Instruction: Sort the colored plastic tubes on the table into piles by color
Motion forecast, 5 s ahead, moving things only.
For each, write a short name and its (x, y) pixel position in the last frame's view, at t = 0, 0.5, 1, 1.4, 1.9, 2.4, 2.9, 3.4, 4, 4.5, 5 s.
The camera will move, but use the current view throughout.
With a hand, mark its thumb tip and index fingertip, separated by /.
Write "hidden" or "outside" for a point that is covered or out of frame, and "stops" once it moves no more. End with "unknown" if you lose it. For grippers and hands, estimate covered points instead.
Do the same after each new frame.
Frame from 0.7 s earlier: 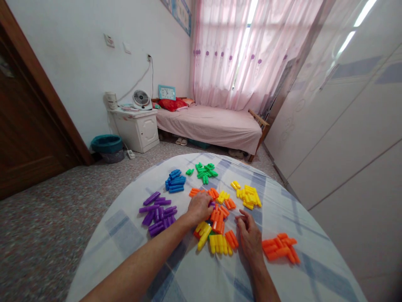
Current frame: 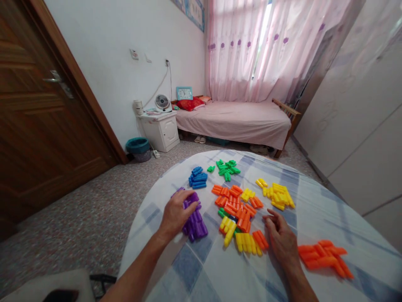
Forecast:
green tube piece: (222, 213) (222, 213) (222, 213) (224, 215) (224, 205) (223, 173) (220, 177) stops
blue tube piece: (227, 216) (227, 216) (227, 216) (227, 216) (227, 216) (227, 216) (227, 216) (211, 189) (199, 185) stops
left hand: (197, 202)/(198, 194) (183, 211)/(184, 202) (221, 219)/(228, 214) (222, 218)/(229, 214) (224, 209)/(226, 204) (223, 178)/(226, 172) (223, 223)/(230, 215) (210, 195)/(212, 188) (222, 194)/(223, 188) (237, 201)/(238, 195) (230, 202)/(229, 195)

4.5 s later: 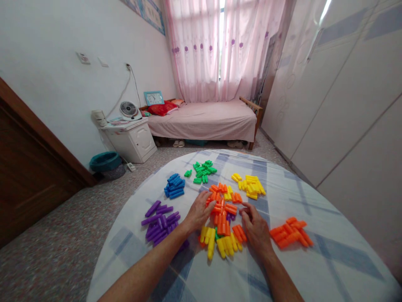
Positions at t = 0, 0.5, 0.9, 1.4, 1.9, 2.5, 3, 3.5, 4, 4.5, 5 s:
orange tube piece: hidden hidden (220, 189) (223, 189) (269, 202) (278, 216) stops
short orange tube piece: (237, 198) (237, 198) (237, 198) (237, 198) (237, 198) (234, 196) (281, 209) stops
purple tube piece: (231, 217) (231, 217) (231, 217) (231, 217) (231, 217) (231, 217) (231, 217) (231, 217) (231, 217) (231, 217) (243, 219)
left hand: (214, 202)/(215, 195) (208, 204)/(207, 197) (203, 200)/(208, 196) (201, 199)/(207, 196) (201, 199)/(207, 196) (201, 199)/(206, 196) (202, 199)/(208, 196) (201, 199)/(207, 196) (202, 199)/(208, 197) (221, 208)/(227, 205) (244, 223)/(241, 214)
right hand: (244, 211)/(241, 204) (244, 212)/(242, 205) (244, 212)/(242, 204) (225, 193)/(220, 183) (268, 207)/(264, 196) (236, 202)/(232, 193) (279, 210)/(273, 203) (275, 224)/(273, 214) (235, 213)/(235, 210) (245, 209)/(240, 209) (246, 211)/(241, 209)

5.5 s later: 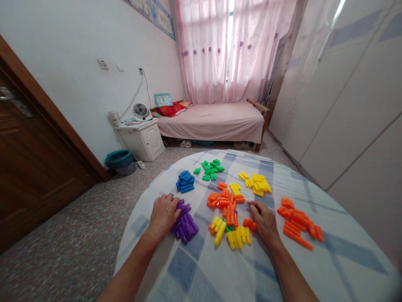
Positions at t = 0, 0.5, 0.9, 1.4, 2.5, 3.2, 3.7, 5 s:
green tube piece: (229, 228) (229, 228) (229, 228) (229, 228) (229, 228) (229, 224) (209, 173) (206, 177)
orange double tube piece: (249, 224) (249, 224) (249, 224) (249, 224) (249, 224) (249, 224) (249, 224) (276, 215)
left hand: (181, 208)/(180, 203) (238, 224)/(235, 212) (245, 219)/(238, 209) (235, 213)/(240, 207) (229, 228)/(226, 217) (226, 230)/(228, 222) (212, 177)/(209, 169) (216, 196)/(221, 197)
right hand: (252, 206)/(247, 204) (253, 206)/(247, 205) (252, 206)/(247, 205) (252, 206)/(247, 205) (252, 207)/(246, 205) (252, 206)/(246, 205) (251, 206)/(246, 205) (275, 218)/(273, 210)

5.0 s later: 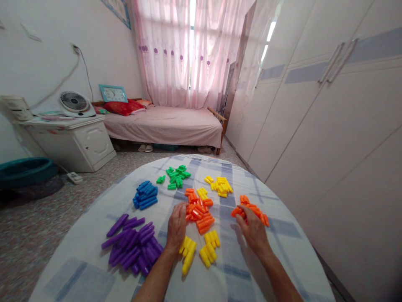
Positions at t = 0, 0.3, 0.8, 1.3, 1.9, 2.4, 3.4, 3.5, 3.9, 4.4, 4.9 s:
orange double tube piece: (238, 213) (250, 218) (251, 217) (251, 217) (251, 217) hidden hidden hidden hidden hidden hidden
long orange tube piece: (205, 223) (205, 223) (205, 223) (212, 223) (267, 214) (261, 209) hidden hidden hidden hidden hidden
orange tube piece: hidden hidden hidden hidden (206, 213) (206, 213) (256, 198) (257, 198) (250, 193) stops
orange tube piece: (208, 203) (208, 203) (208, 203) (208, 203) (208, 203) (208, 203) (208, 203) (208, 203) (208, 203) (209, 204) (257, 196)
right hand: (238, 216)/(235, 209) (256, 215)/(250, 210) (204, 227)/(207, 211) (211, 225)/(213, 215) (263, 207)/(267, 210) (220, 212)/(218, 203) (253, 195)/(254, 193) (254, 196)/(253, 195) (229, 200)/(226, 193) (213, 208)/(209, 204) (254, 196)/(255, 193)

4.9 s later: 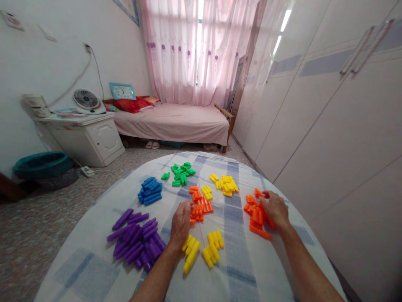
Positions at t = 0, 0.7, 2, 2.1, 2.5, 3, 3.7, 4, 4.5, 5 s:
orange tube piece: (207, 206) (206, 205) (259, 198) (259, 198) hidden hidden hidden hidden hidden hidden
orange tube piece: (198, 210) (198, 210) (198, 210) (198, 210) (199, 211) (211, 210) (268, 215) (264, 215) (264, 219) (264, 219)
short orange tube piece: (193, 221) (193, 221) (193, 221) (193, 221) (193, 221) (193, 221) (193, 221) (193, 221) (193, 221) (200, 215)
right hand: (261, 196)/(262, 194) (211, 212)/(206, 203) (239, 206)/(238, 200) (221, 211)/(218, 203) (202, 218)/(198, 207) (213, 216)/(210, 206) (268, 217)/(268, 210) (264, 215)/(264, 210) (204, 221)/(198, 213) (207, 217)/(203, 216)

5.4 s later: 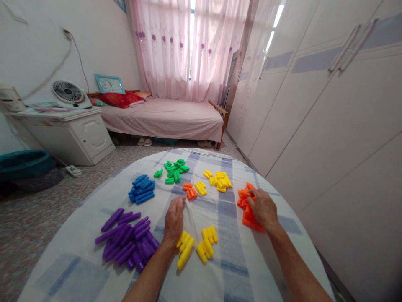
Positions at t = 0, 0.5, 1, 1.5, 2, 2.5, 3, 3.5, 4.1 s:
short yellow tube piece: (201, 189) (201, 189) (202, 187) (220, 182) (213, 176) (215, 182) stops
long yellow tube piece: (185, 247) (185, 247) (185, 247) (185, 247) (185, 247) (185, 247) (205, 205) (217, 176) (216, 173)
right hand: (251, 197)/(248, 195) (221, 196)/(218, 192) (207, 193)/(205, 186) (218, 179)/(223, 173) (211, 177)/(216, 169) (192, 245)/(185, 219) (205, 212)/(202, 195) (216, 175)/(221, 167) (215, 253)/(199, 238)

